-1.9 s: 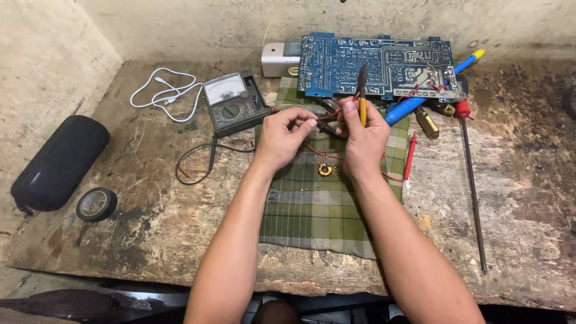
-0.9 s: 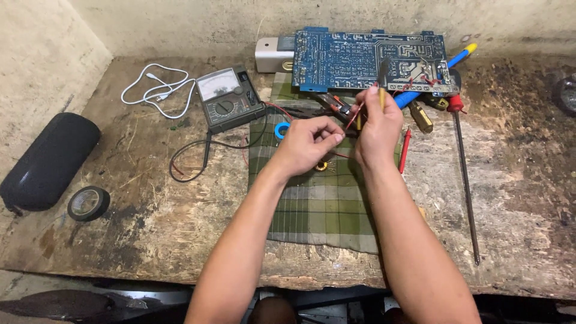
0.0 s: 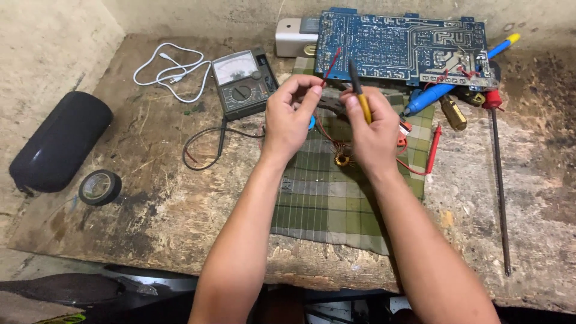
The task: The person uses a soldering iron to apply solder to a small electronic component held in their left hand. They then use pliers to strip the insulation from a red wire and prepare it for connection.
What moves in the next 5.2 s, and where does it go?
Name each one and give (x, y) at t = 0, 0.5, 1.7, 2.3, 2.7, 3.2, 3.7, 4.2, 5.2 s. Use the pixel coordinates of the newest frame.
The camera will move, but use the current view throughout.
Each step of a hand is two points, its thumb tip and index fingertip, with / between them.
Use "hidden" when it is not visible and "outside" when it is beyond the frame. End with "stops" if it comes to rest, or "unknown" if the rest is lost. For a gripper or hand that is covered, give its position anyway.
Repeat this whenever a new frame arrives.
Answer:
yellow-handled cutting pliers: (360, 94) (336, 103) (336, 109) stops
short red wire: (329, 69) (325, 63) (327, 75) (329, 77) (328, 77) (325, 78) stops
right hand: (351, 96)/(341, 100) (331, 110)/(326, 110) (331, 113)/(335, 125) (333, 113)/(336, 128) (332, 113)/(337, 128) (331, 115)/(341, 131) stops

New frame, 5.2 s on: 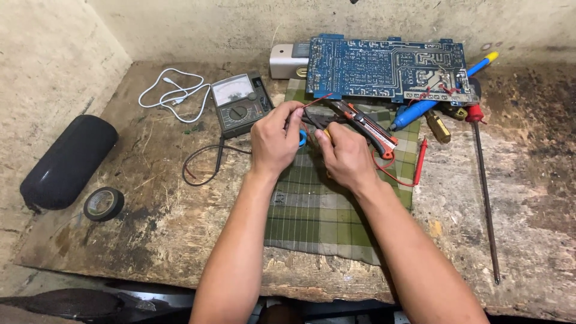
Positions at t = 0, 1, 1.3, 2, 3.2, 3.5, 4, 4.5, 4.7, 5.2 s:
yellow-handled cutting pliers: (323, 129) (324, 131) (323, 129) (325, 130) (367, 107) (348, 107) (353, 108) (332, 120) (320, 126) (340, 111)
short red wire: (313, 102) (315, 105) (315, 105) (317, 107) (331, 110) (335, 116) (334, 127) (307, 98) (309, 100) (317, 105)
left hand: (298, 110)/(304, 109) (300, 114)/(307, 112) (300, 114)/(307, 113) (299, 113)/(308, 112) (317, 128)/(322, 126) (328, 132)/(334, 133) (329, 135)/(334, 133) (292, 105)/(299, 101) (294, 107)/(300, 102) (302, 113)/(311, 111)
right hand: (318, 134)/(330, 144) (317, 134)/(330, 143) (320, 134)/(333, 144) (321, 135)/(332, 146) (360, 111)/(363, 122) (336, 114)/(338, 120) (346, 112)/(339, 120) (330, 126)/(324, 127) (318, 132)/(315, 131) (337, 119)/(332, 117)

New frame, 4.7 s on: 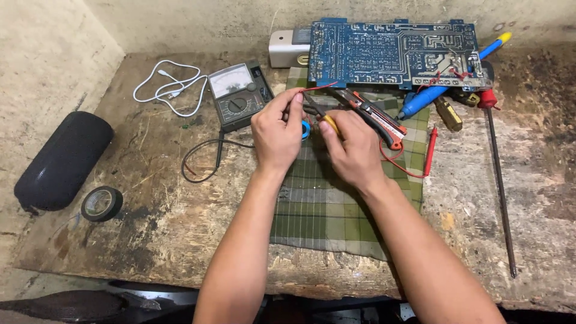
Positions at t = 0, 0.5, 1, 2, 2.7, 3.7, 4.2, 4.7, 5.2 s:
yellow-handled cutting pliers: (325, 116) (347, 99) (362, 92) (330, 114) (333, 116) (371, 95) (353, 98) (343, 102) (339, 105)
short red wire: (313, 88) (322, 93) (349, 109) (313, 78) (318, 83) (319, 81) (337, 93) (313, 96) (320, 98)
left hand: (297, 96)/(304, 91) (306, 102)/(315, 99) (340, 118)/(347, 119) (300, 96)/(309, 89) (305, 102)/(311, 97) (316, 110)/(326, 109) (333, 111)/(336, 116) (312, 97)/(315, 96) (334, 110)/(330, 109)
right hand: (323, 122)/(320, 122) (343, 108)/(337, 106) (353, 101)/(346, 105) (327, 120)/(329, 120) (328, 122)/(337, 124) (363, 100)/(356, 111) (343, 105)/(342, 113) (325, 120)/(328, 111) (331, 115)/(333, 116)

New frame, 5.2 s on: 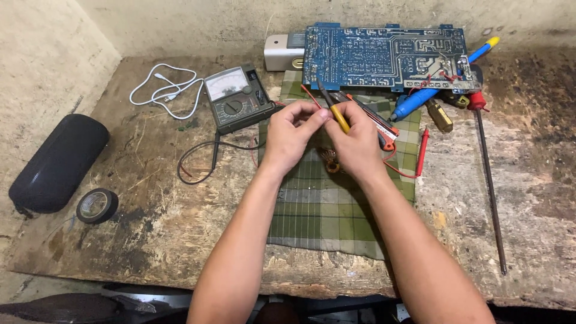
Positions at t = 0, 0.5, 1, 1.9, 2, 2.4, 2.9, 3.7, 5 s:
yellow-handled cutting pliers: (332, 107) (334, 104) (332, 105) (319, 109) (317, 109) (330, 105) (333, 106) (361, 96) (326, 117)
short red wire: (314, 100) (315, 103) (309, 108) (301, 102) (302, 114) (307, 108) (310, 111) (336, 91) (306, 114)
left hand: (327, 112)/(324, 111) (321, 117)/(322, 122) (318, 120)/(318, 118) (289, 105)/(287, 107) (285, 104)/(283, 107) (285, 100)/(291, 92) (313, 113)/(310, 90) (285, 100)/(291, 104) (219, 81)/(249, 62)
right hand: (325, 117)/(327, 117) (332, 119)/(328, 121) (330, 115)/(326, 114) (315, 123)/(309, 124) (313, 124)/(309, 126) (323, 119)/(319, 120) (322, 117)/(325, 117) (349, 103)/(343, 107) (316, 121)/(332, 136)

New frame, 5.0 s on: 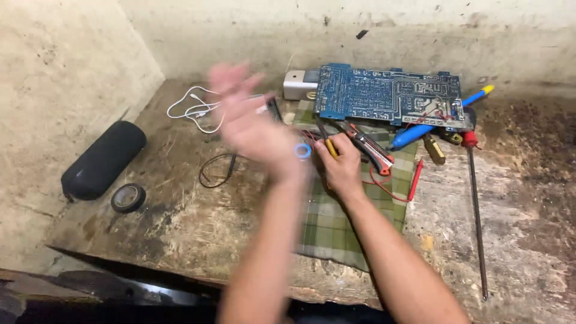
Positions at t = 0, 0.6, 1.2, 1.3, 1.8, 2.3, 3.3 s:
yellow-handled cutting pliers: (327, 140) (366, 129) (338, 132) (354, 130) (410, 130) (356, 141) (382, 125)
short red wire: (311, 136) (343, 125) (298, 127) (275, 122) (309, 136) (325, 138) (335, 130)
left hand: (241, 103)/(265, 91) (328, 100)/(322, 87) (289, 115)/(300, 129) (265, 112)/(277, 123) (301, 122)/(308, 132) (313, 136)/(327, 140) (288, 119)/(298, 121)
right hand: (318, 142)/(331, 156) (354, 132)/(350, 130) (329, 135)/(329, 145) (342, 132)/(339, 145) (410, 125)/(401, 137) (351, 143)/(346, 142) (369, 129)/(365, 133)

